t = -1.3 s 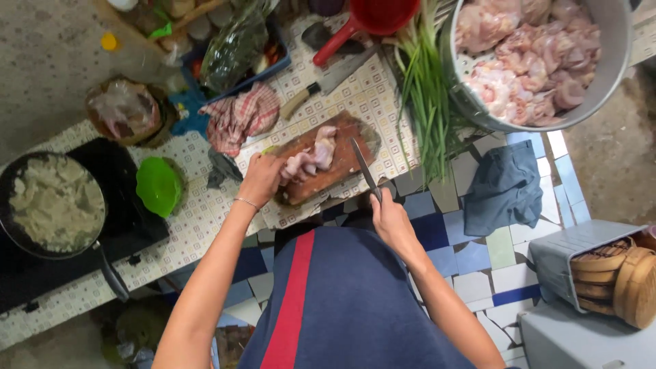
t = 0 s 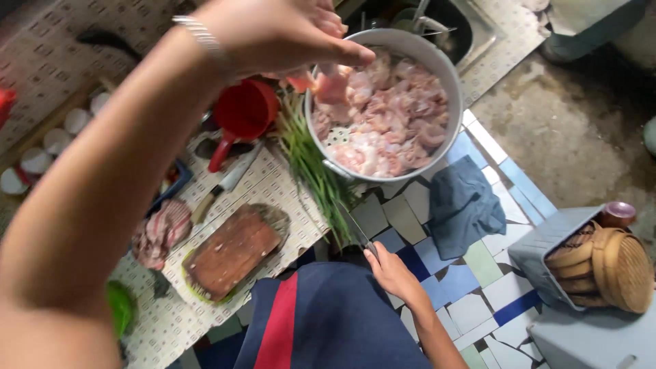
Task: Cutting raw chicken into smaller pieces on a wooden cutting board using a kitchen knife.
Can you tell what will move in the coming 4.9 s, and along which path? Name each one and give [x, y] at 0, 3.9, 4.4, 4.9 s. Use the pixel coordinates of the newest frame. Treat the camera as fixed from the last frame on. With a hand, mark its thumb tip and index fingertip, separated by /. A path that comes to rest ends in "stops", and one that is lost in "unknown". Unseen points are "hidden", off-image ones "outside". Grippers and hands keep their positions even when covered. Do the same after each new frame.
dark-handled kitchen knife: [360, 234] [428, 276] [394, 269] [358, 296]
large raw chicken leg: hidden [274, 153] [232, 251] [228, 260]
left hand: [370, 60]/[327, 85] [276, 142]/[275, 155] [208, 253]/[210, 249] [238, 249]/[238, 236]
right hand: [364, 253]/[379, 264] [428, 288]/[436, 301] [399, 281]/[409, 291] [363, 314]/[374, 325]

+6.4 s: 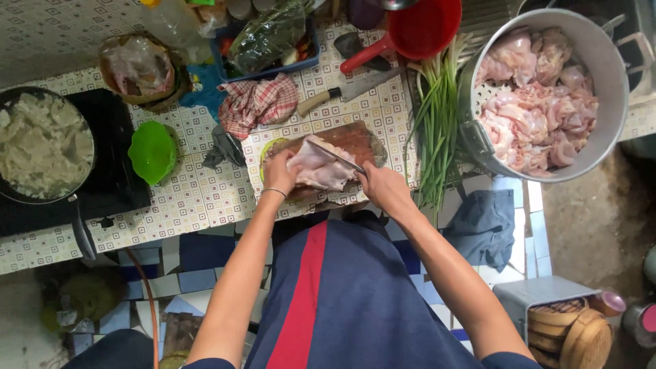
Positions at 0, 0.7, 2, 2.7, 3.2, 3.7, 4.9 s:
dark-handled kitchen knife: [343, 161] [382, 166] [413, 191] [392, 188] [381, 188] [377, 183] [367, 178]
left hand: [301, 169]/[295, 158] [322, 155]/[312, 148] [323, 143]/[308, 139] [320, 143]/[318, 139] [312, 139]/[294, 131] [353, 180]/[348, 173] [346, 180]/[343, 176]
right hand: [356, 175]/[368, 176] [387, 185]/[399, 190] [432, 208]/[435, 208] [410, 203]/[416, 202] [393, 200]/[401, 196] [392, 197]/[397, 190] [385, 195]/[390, 185]

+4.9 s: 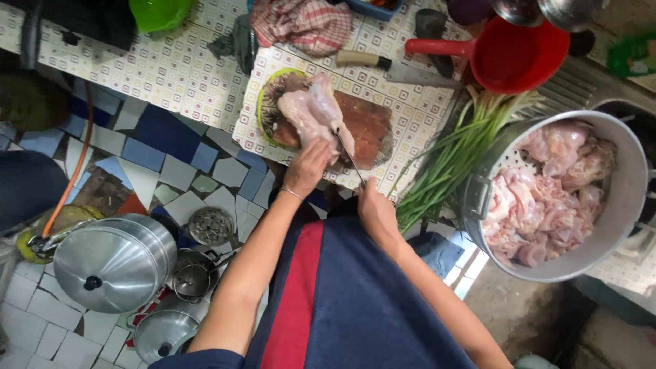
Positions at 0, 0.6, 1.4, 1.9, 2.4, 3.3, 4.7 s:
dark-handled kitchen knife: [353, 164] [367, 188] [340, 149] [344, 151] [343, 154] [346, 162] [357, 191]
left hand: [332, 154]/[331, 148] [325, 162]/[324, 145] [316, 124]/[314, 109] [317, 119]/[315, 111] [317, 118]/[318, 108] [314, 121]/[315, 111] [318, 149]/[321, 147]
right hand: [358, 191]/[369, 184] [371, 215]/[381, 217] [341, 170]/[350, 172] [348, 174]/[355, 178] [341, 170]/[350, 171] [348, 187]/[360, 184] [356, 202]/[364, 201]

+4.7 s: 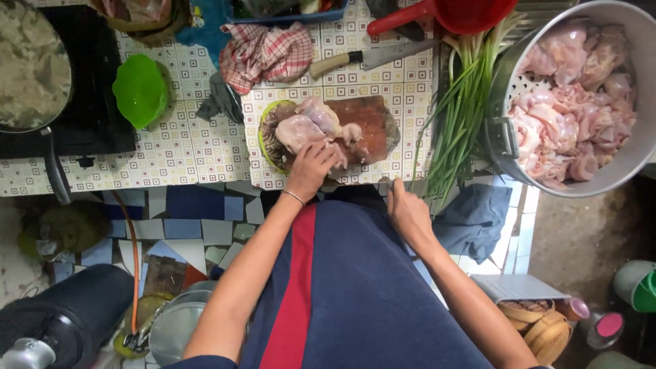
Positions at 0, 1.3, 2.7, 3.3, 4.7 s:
dark-handled kitchen knife: [384, 182] [340, 164] [347, 184] [362, 177] [418, 171]
large raw chicken leg: [316, 128] [309, 126] [309, 128] [315, 130] [341, 131]
left hand: [333, 161]/[335, 157] [317, 154]/[316, 143] [308, 161]/[311, 146] [306, 137]/[296, 123] [333, 127]/[331, 129]
right hand: [388, 193]/[395, 188] [347, 183]/[355, 176] [351, 203]/[361, 200] [365, 199]/[373, 200] [426, 201]/[425, 206]

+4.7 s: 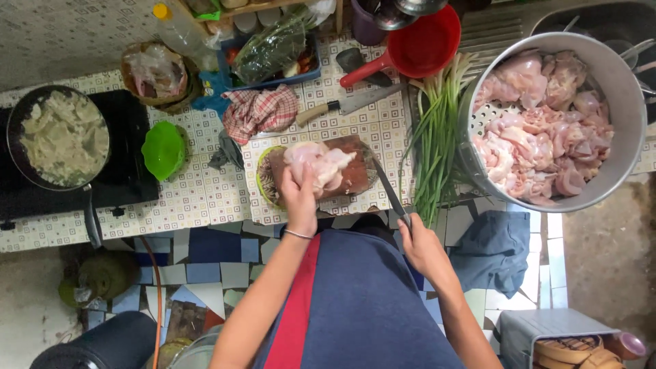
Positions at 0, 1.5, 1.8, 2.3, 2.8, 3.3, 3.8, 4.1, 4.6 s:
dark-handled kitchen knife: [393, 197] [339, 217] [342, 218] [332, 197] [333, 203] [336, 191] [336, 183] [336, 182] [338, 189]
large raw chicken leg: [317, 167] [331, 170] [330, 169] [329, 157] stops
left hand: [309, 164]/[309, 166] [339, 135]/[339, 139] [335, 133]/[335, 136] [323, 186]/[325, 178] [328, 185]/[330, 179] stops
right hand: [401, 223]/[405, 229] [333, 238]/[338, 242] [336, 237]/[342, 240] [325, 213]/[331, 214] [329, 217]/[338, 213] [330, 213]/[339, 211] [333, 208]/[346, 204] [332, 204]/[345, 197] [334, 209]/[348, 203]

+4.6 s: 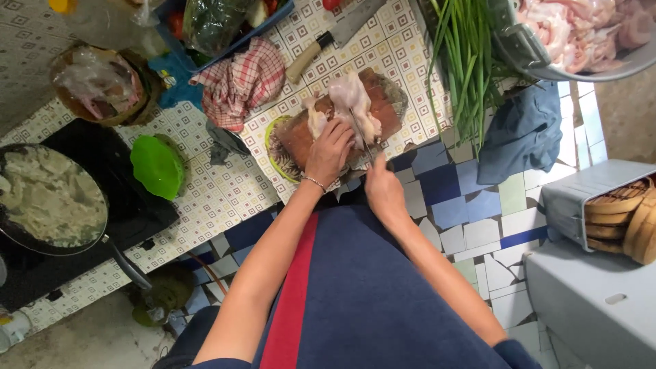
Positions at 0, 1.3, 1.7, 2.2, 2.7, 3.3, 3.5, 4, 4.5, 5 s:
dark-handled kitchen knife: [365, 144] [386, 161] [394, 162] [379, 172] [376, 161] [374, 152] [374, 153] [370, 147] [375, 147] [366, 143]
large raw chicken leg: [348, 110] [350, 109] [346, 122] [351, 124] [348, 121] stops
left hand: [354, 141]/[353, 131] [345, 141]/[345, 128] [341, 162]/[347, 154] [348, 137]/[342, 121] [349, 133]/[339, 121] [347, 133]/[337, 120] [345, 133]/[335, 122] [346, 131]/[339, 122] [345, 129]/[339, 119] [343, 127]/[337, 116]
right hand: [370, 168]/[381, 155] [393, 191]/[401, 189] [403, 190]/[412, 190] [388, 202]/[400, 197] [386, 186]/[397, 179] [389, 176]/[398, 171] [387, 178]/[397, 178] [387, 172]/[398, 169] [387, 171]/[401, 157] [378, 168]/[387, 158]

